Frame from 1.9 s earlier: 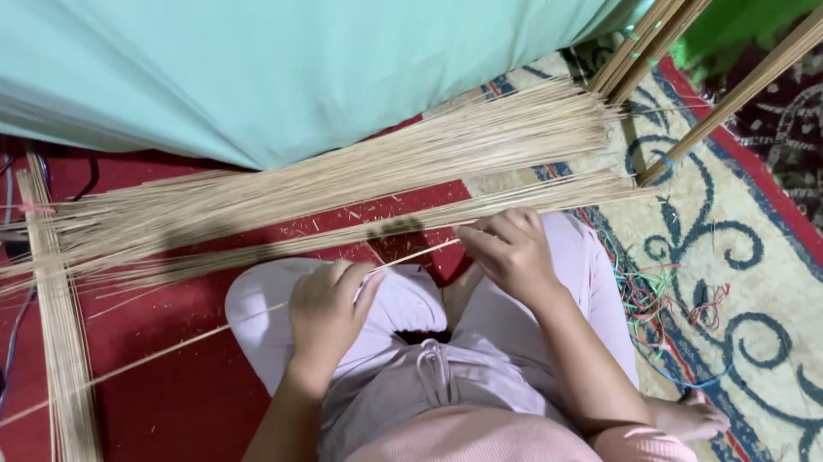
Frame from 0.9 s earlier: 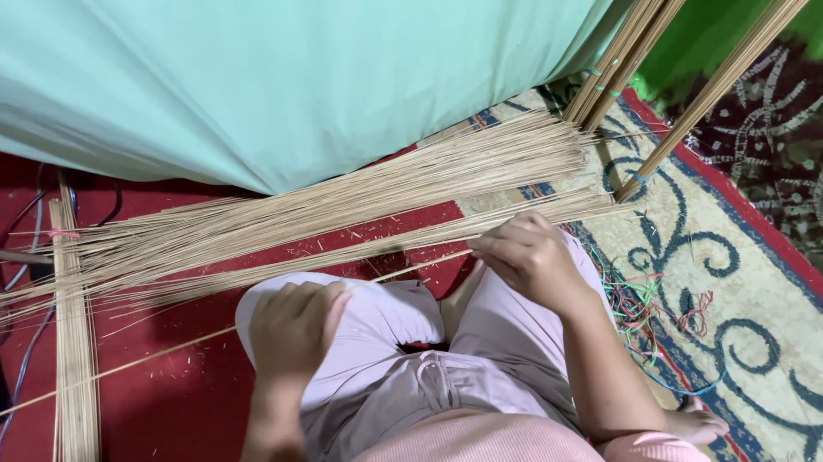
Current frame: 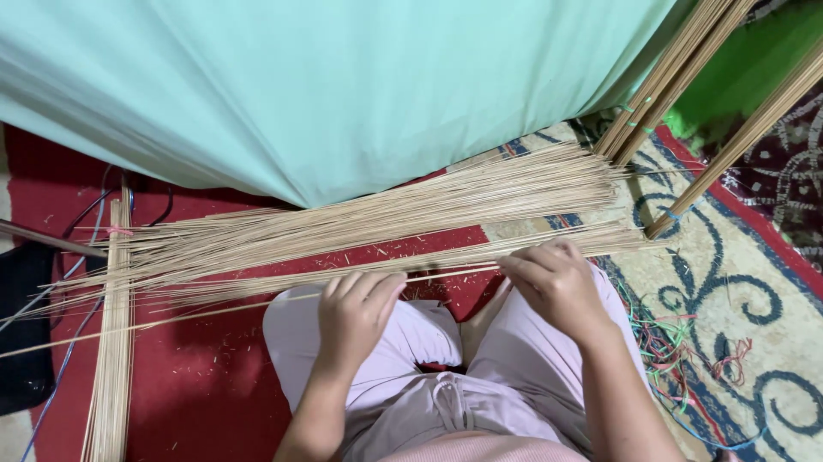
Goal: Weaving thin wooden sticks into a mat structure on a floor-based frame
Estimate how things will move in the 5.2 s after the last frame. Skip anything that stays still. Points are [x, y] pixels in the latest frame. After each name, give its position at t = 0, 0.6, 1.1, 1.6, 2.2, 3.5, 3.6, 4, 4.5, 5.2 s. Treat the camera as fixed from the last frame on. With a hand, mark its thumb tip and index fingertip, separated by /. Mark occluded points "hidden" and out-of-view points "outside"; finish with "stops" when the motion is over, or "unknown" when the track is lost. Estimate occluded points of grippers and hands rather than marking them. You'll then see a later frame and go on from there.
long thin wooden stick: [315, 295] [310, 287] [295, 310] [324, 291] [358, 278] [291, 310] [278, 311] [276, 307] [291, 323] [297, 285]
left hand: [402, 286]/[402, 280] [401, 280]/[405, 282] [406, 291]/[411, 289] [419, 281]/[421, 277] [298, 294]/[300, 282] [423, 290]/[419, 289] [403, 288]/[399, 288] [378, 296]/[376, 298] [430, 299]/[419, 301] [398, 272]/[391, 274]
right hand: [509, 271]/[504, 267] [471, 278]/[468, 273] [459, 288]/[459, 285] [455, 284]/[447, 277] [501, 273]/[497, 263] [461, 287]/[461, 281] [484, 280]/[485, 272] [527, 282]/[519, 270] [487, 285]/[485, 281] [519, 257]/[515, 250]

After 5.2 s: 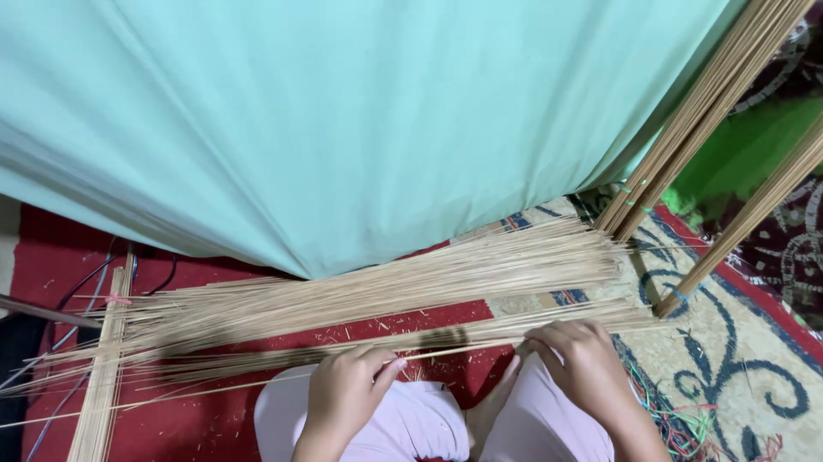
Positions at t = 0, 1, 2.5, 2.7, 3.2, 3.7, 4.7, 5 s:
long thin wooden stick: [296, 377] [278, 383] [301, 425] [293, 437] [281, 438] [278, 403] [264, 429] [258, 433]
left hand: [403, 364]/[394, 364] [387, 376]/[374, 377] [377, 421]/[376, 416] [372, 424]/[369, 424] [387, 422]/[382, 419] [384, 401]/[385, 393] [364, 417]/[358, 417] [357, 419]/[354, 419]
right hand: [528, 349]/[524, 341] [523, 371]/[510, 357] [579, 400]/[579, 393] [576, 403]/[574, 397] [542, 397]/[540, 392] [575, 375]/[574, 369] [556, 383]/[563, 381] [552, 388]/[548, 387]

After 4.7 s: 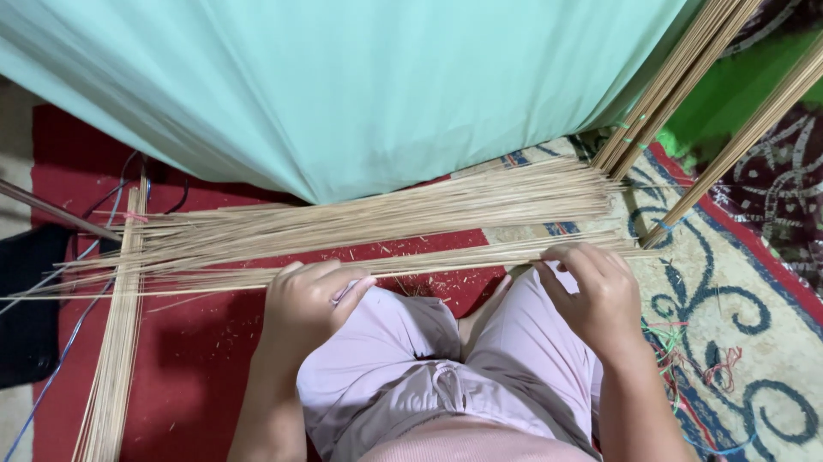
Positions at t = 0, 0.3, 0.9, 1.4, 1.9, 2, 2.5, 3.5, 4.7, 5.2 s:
long thin wooden stick: [283, 284] [279, 283] [296, 280] [283, 275] [261, 292] [258, 302] [209, 292] [286, 282] [295, 270] [296, 269]
left hand: [370, 281]/[364, 282] [364, 281]/[361, 281] [375, 275]/[372, 274] [376, 274]/[374, 282] [425, 275]/[406, 283] [426, 277]/[407, 286] [441, 290]/[427, 295] [404, 260]/[400, 263] [416, 262]/[410, 264] [417, 265]/[413, 265]
right hand: [539, 261]/[546, 257] [536, 262]/[532, 260] [518, 257]/[519, 247] [529, 278]/[525, 271] [484, 276]/[478, 269] [479, 279]/[474, 272] [450, 283]/[446, 278] [530, 242]/[518, 248] [469, 267]/[464, 259] [475, 257]/[474, 256]

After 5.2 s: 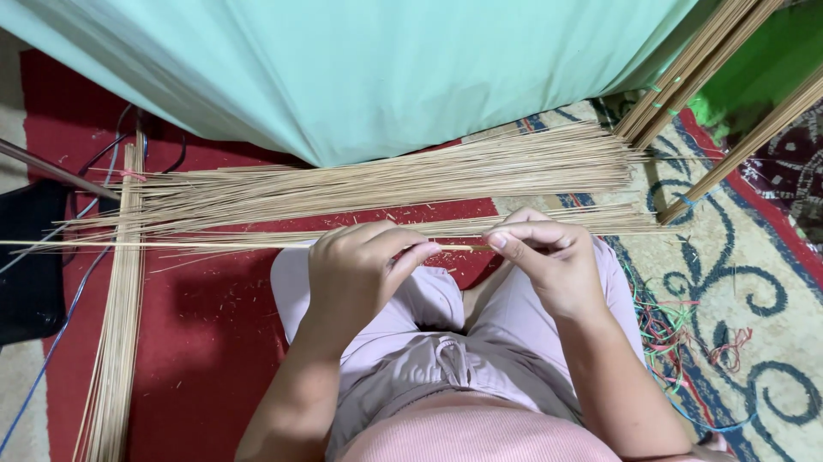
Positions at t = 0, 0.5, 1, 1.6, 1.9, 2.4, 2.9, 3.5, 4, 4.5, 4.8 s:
long thin wooden stick: [296, 246] [292, 257] [285, 257] [285, 263] [290, 262] [287, 267] [293, 273] [294, 261] [307, 251] [312, 200] [336, 256]
left hand: [427, 245]/[422, 246] [437, 250]/[432, 254] [434, 250]/[423, 256] [443, 253]/[433, 258] [443, 254]/[434, 258] [442, 256]/[433, 259] [491, 264]/[490, 260] [442, 240]/[442, 233] [147, 181]/[144, 172] [273, 218]/[265, 218] [352, 241]/[348, 240]
right hand: [489, 238]/[487, 237] [468, 262]/[461, 245] [486, 235]/[484, 234] [470, 263]/[463, 259] [495, 255]/[492, 254] [503, 261]/[502, 237] [503, 263]/[499, 258] [512, 259]/[507, 254] [524, 260]/[519, 250] [594, 249]/[593, 242] [598, 268]/[598, 260]

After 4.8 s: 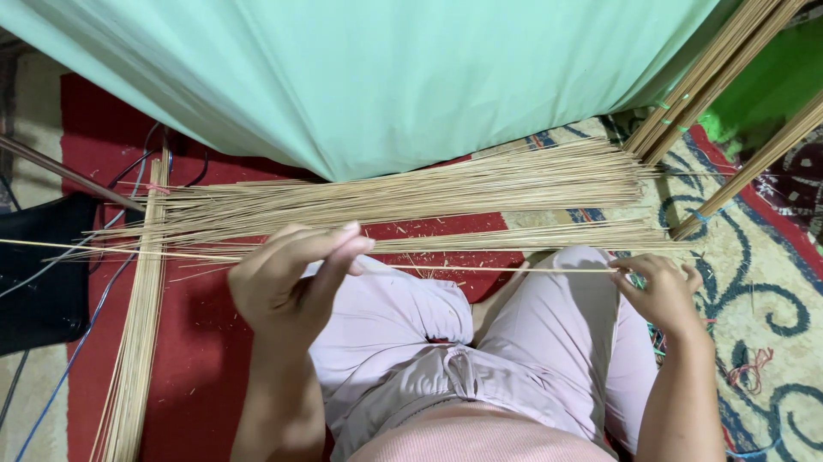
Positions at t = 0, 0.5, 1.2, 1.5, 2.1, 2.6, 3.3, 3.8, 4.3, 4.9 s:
long thin wooden stick: [347, 264] [352, 347] [359, 347] [361, 324] [359, 318] [401, 254] [387, 269] [380, 284] [358, 288] [337, 293]
left hand: [361, 242]/[358, 240] [482, 261]/[486, 252] [436, 233]/[430, 227] [418, 224]/[414, 223] [353, 223]/[352, 216] [280, 251]/[264, 253] [452, 277]/[459, 261] [394, 288]/[387, 292] [355, 288]/[348, 293] [368, 291]/[347, 296]
right hand: [608, 277]/[609, 270] [448, 347]/[428, 310] [461, 313]/[460, 292] [461, 319]/[458, 305] [425, 281]/[418, 276] [484, 252]/[482, 251] [480, 268]/[473, 262] [511, 274]/[500, 264] [597, 280]/[596, 268] [578, 298]/[572, 286]

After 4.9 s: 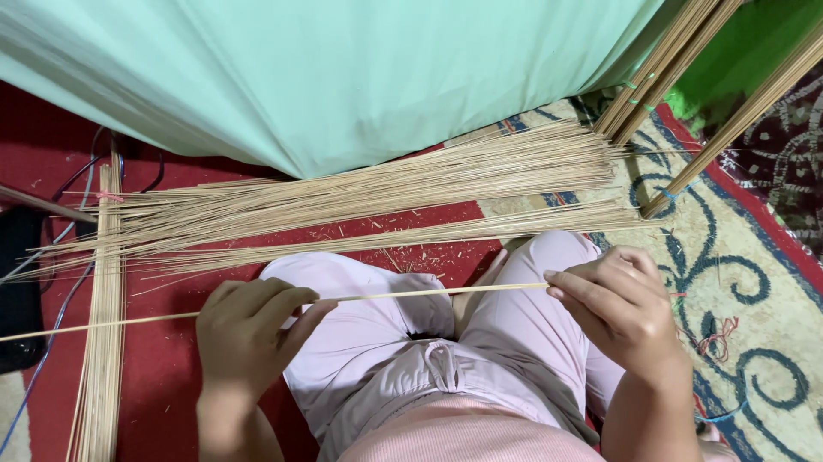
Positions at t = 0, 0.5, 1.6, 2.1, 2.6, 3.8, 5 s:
long thin wooden stick: [302, 303] [273, 325] [277, 322] [262, 325] [255, 317] [265, 295] [300, 305]
left hand: [337, 298]/[315, 304] [463, 307]/[435, 307] [438, 311]/[417, 299] [428, 307]/[416, 305] [413, 304]/[399, 319] [417, 288]/[412, 285] [440, 296]/[424, 304]
right hand: [555, 290]/[549, 278] [519, 304]/[517, 289] [534, 287]/[539, 281] [536, 286]/[537, 285] [532, 291]/[534, 288] [541, 278]/[533, 275] [488, 290]/[486, 289]

